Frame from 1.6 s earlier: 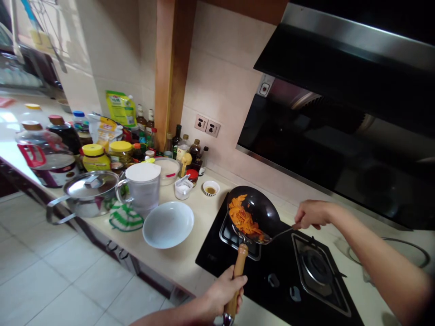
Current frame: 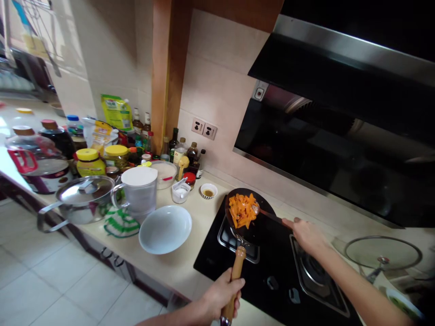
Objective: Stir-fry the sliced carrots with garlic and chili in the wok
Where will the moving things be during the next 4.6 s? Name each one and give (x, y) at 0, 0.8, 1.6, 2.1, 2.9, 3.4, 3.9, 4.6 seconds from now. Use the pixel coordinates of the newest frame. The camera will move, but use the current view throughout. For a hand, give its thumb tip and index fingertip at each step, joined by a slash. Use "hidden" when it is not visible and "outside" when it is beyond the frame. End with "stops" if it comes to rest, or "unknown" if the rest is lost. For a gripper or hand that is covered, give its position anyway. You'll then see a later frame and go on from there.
metal spatula with wooden handle: (271, 216) hidden (257, 217) (277, 248) (259, 234) (265, 247) (273, 256) (259, 238)

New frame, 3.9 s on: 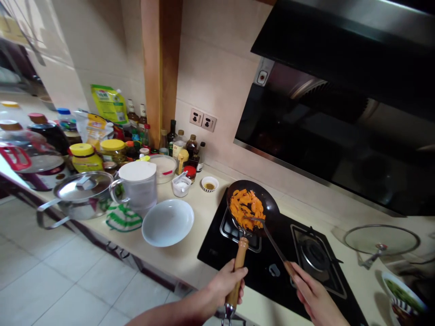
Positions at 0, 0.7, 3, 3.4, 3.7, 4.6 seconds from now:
metal spatula with wooden handle: (275, 246) (261, 229) (286, 215) (265, 213) (274, 223) (276, 214)
right hand: (291, 275)/(289, 263) (270, 249)/(271, 242) (309, 214)/(301, 214) (284, 211)/(279, 212) (291, 216)/(286, 217) (288, 217)/(283, 219)

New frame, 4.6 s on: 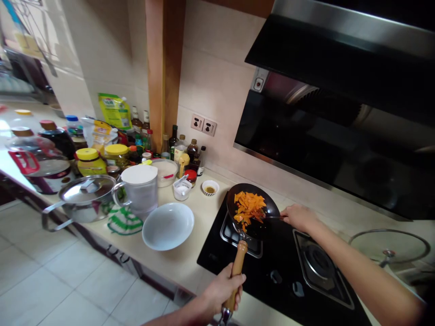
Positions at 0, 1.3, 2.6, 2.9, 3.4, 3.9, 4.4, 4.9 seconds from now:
metal spatula with wooden handle: (275, 217) (270, 215) (263, 240) (275, 248) (271, 246) (268, 247) stops
clear lidded salt container: (182, 189) (182, 189) (182, 189) (182, 189) (184, 189) (186, 191) (203, 207) (206, 222)
small white plastic spoon: hidden hidden hidden hidden hidden hidden (199, 214) (208, 229)
left hand: (246, 274)/(239, 275) (247, 275)/(239, 276) (219, 236)/(216, 241) (185, 194)/(180, 190) (183, 185)/(178, 181) (183, 183)/(184, 186) (198, 197)/(202, 196) (204, 211)/(208, 209)
right hand: (287, 221)/(283, 222) (291, 219)/(282, 218) (272, 253)/(270, 252) (287, 269)/(286, 269) (272, 253)/(273, 256) unknown

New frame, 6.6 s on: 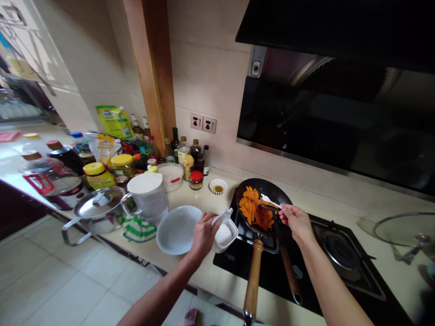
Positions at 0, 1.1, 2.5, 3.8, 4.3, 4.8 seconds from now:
clear lidded salt container: (224, 234) (227, 236) (241, 242) (228, 234) (234, 235) (238, 238)
small white plastic spoon: (271, 202) (273, 191) (247, 249) hidden (249, 241) (248, 243)
left hand: (220, 220)/(222, 225) (222, 221)/(224, 226) (238, 227)/(241, 228) (223, 219)/(224, 226) (231, 222)/(234, 222) (234, 223)/(236, 226)
right hand: (279, 206)/(280, 206) (280, 195)/(277, 196) (255, 249)/(253, 252) unknown

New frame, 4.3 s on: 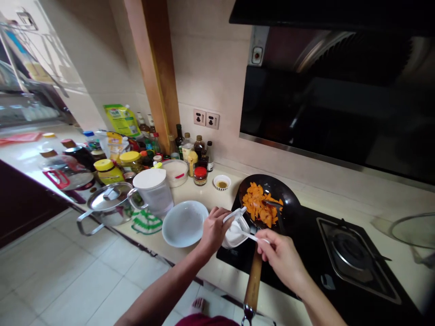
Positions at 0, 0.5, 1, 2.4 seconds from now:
clear lidded salt container: (236, 230) (240, 234) (234, 233) (223, 219)
small white plastic spoon: (251, 236) (249, 239) (276, 207) (240, 217)
left hand: (233, 217)/(237, 218) (235, 219)/(238, 222) (230, 216)/(229, 226) (222, 205)/(223, 212)
right hand: (260, 238)/(256, 242) (257, 240)/(256, 242) (288, 213)/(288, 212) (246, 212)/(245, 216)

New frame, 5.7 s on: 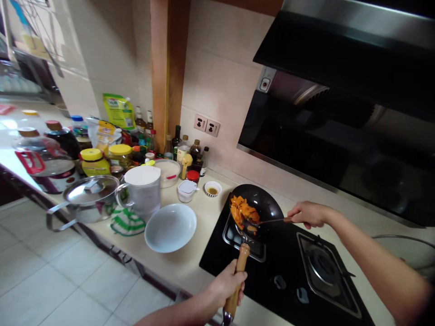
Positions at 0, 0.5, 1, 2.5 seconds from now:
metal spatula with wooden handle: (273, 221) (264, 218) (258, 215) (281, 219)
right hand: (293, 222)/(290, 226) (278, 220)/(273, 220) (273, 218)/(269, 217) (306, 222)/(298, 224)

